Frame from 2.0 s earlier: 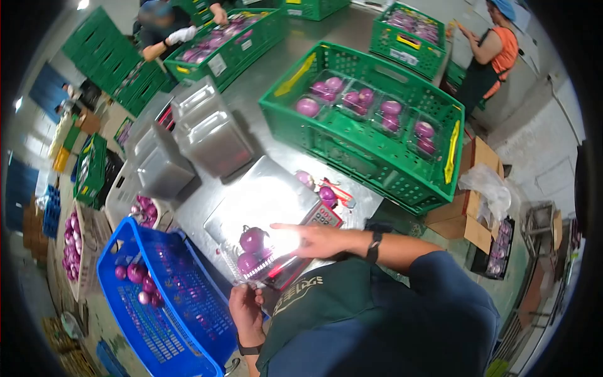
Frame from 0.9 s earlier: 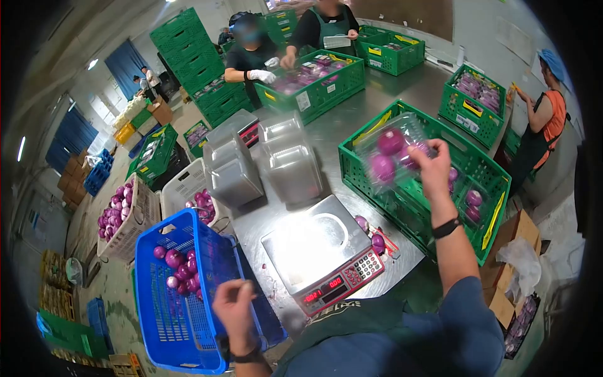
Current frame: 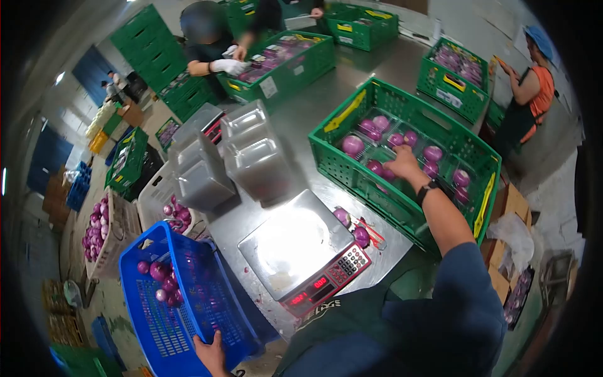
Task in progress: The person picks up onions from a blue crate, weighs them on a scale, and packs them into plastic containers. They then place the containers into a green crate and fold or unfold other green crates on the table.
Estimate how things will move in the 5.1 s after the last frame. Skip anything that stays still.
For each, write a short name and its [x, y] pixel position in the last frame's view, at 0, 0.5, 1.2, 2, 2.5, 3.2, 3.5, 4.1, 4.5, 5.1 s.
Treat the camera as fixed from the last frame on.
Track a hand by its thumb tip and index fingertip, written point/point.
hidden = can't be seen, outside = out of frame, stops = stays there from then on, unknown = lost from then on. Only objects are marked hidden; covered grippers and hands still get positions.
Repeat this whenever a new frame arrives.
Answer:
clear plastic clamshell container: hidden hidden [254, 142] [284, 231] [299, 244] [294, 249] [292, 248] [292, 247] [292, 247] [287, 249]
red onion: hidden hidden hidden hidden hidden hidden hidden [191, 299] [193, 292] [156, 290]
left hand: [216, 333]/[206, 333] [219, 336]/[205, 334] [217, 334]/[202, 333] [217, 334]/[206, 332] [216, 333]/[205, 331] [214, 333]/[205, 330] [210, 344]/[203, 342] [177, 308]/[172, 307] [206, 292]/[193, 287] [147, 285]/[159, 279]
right hand: [385, 165]/[392, 147] [293, 221]/[290, 203] [245, 167]/[256, 163] [307, 276]/[304, 269] [311, 297]/[307, 286] [327, 275]/[330, 270] [308, 290]/[312, 286] [279, 299]/[279, 297] [266, 295]/[266, 295] [218, 303]/[210, 293]

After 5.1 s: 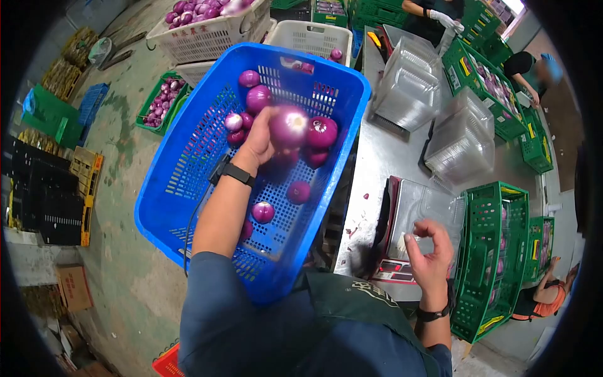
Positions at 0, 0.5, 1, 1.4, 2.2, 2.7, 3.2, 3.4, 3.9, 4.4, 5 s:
clear plastic clamshell container: [426, 224] [426, 224] [426, 224] [426, 224] [426, 224] [426, 224] [431, 219] [431, 244] [448, 244] [528, 277] [484, 272]
red onion: [288, 127] [434, 221] [461, 259] [470, 276] [469, 252] [456, 253] [454, 255] [454, 255] [470, 254] [530, 284] [485, 270]
red onion: [317, 156] [318, 157] [277, 135] [265, 146] [444, 268] [440, 256] [449, 260] [449, 260] [461, 267] [528, 280] [477, 272]
left hand: [279, 109]/[299, 119] [329, 148]/[323, 139] [299, 157]/[291, 148] [300, 152]/[291, 144] [443, 289]/[455, 251] [432, 264]/[441, 242] [419, 270]/[414, 259] [414, 265]/[412, 265] [434, 277]/[432, 274] [438, 276]/[441, 269] [328, 230]/[322, 231]
right hand: [408, 238]/[420, 225] [419, 235]/[444, 195] [453, 263]/[467, 244] [462, 278]/[475, 261] [456, 262]/[476, 237] [445, 263]/[460, 244] [467, 230]/[472, 214] [455, 280]/[467, 251] [473, 286]/[478, 270] [529, 288]/[528, 293] [487, 278]/[491, 276]

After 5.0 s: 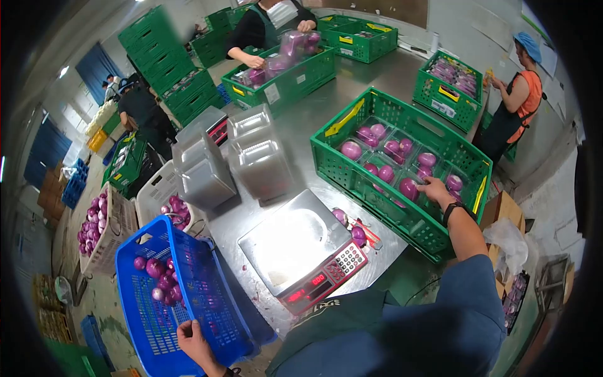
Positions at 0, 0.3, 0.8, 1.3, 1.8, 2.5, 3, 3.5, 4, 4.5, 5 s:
clear plastic clamshell container: hidden hidden hidden hidden [246, 158] [265, 243] [271, 247] [271, 247] [271, 247] [281, 245] [290, 265]
large red onion: [155, 268] [155, 268] [155, 268] [155, 268] [155, 268] [153, 269] [167, 273] [278, 261] [286, 261] stops
left hand: [192, 321]/[190, 323] [192, 319]/[191, 322] [187, 321]/[185, 323] [135, 320]/[129, 324] [149, 284]/[149, 288] [149, 266]/[148, 269] [138, 277]/[156, 262] [190, 318]/[187, 302] [242, 341]/[241, 331] [263, 302]/[264, 298] [259, 300]/[264, 297]
right hand: [419, 189]/[425, 179] [446, 196]/[460, 186] [437, 178]/[446, 168] [295, 208]/[294, 194] [248, 166]/[249, 159] [285, 276]/[279, 266] [200, 308]/[180, 265] [263, 285]/[263, 248] [279, 254]/[282, 235] [279, 217]/[287, 207] [322, 265]/[297, 235]

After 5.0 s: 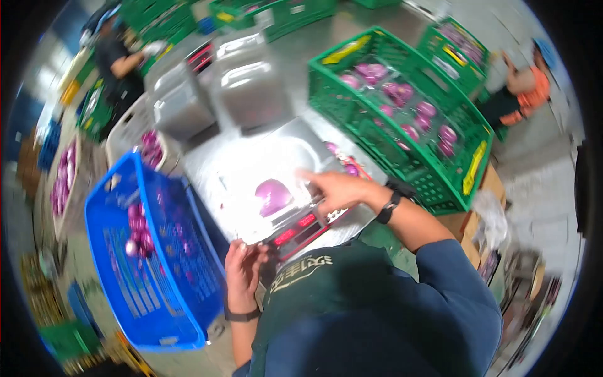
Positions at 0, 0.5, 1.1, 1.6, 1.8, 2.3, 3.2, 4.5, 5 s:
clear plastic clamshell container: [278, 203] [273, 194] [472, 138] [435, 165] hidden hidden hidden hidden hidden
clear plastic clamshell container: hidden hidden hidden hidden hidden hidden [234, 170] [260, 182] [270, 181]
large red onion: [273, 198] [279, 191] [471, 141] [433, 166] hidden hidden hidden hidden hidden
large red onion: [156, 204] [156, 204] [156, 204] [156, 204] [156, 204] [156, 204] [122, 221] [272, 195] [272, 195]
left hand: [244, 246]/[249, 242] [268, 239]/[259, 238] [141, 204]/[140, 198] [91, 226]/[93, 226] [109, 241]/[111, 242] [154, 230]/[147, 230] [102, 228]/[114, 210] [234, 256]/[235, 252] [251, 244]/[254, 236]
right hand: [318, 204]/[290, 167] [324, 200]/[321, 172] [474, 140]/[493, 141] [436, 167]/[442, 158] [432, 147]/[437, 137] [262, 109]/[260, 94] [260, 182]/[257, 175] [277, 166]/[280, 148] [287, 155]/[277, 124]

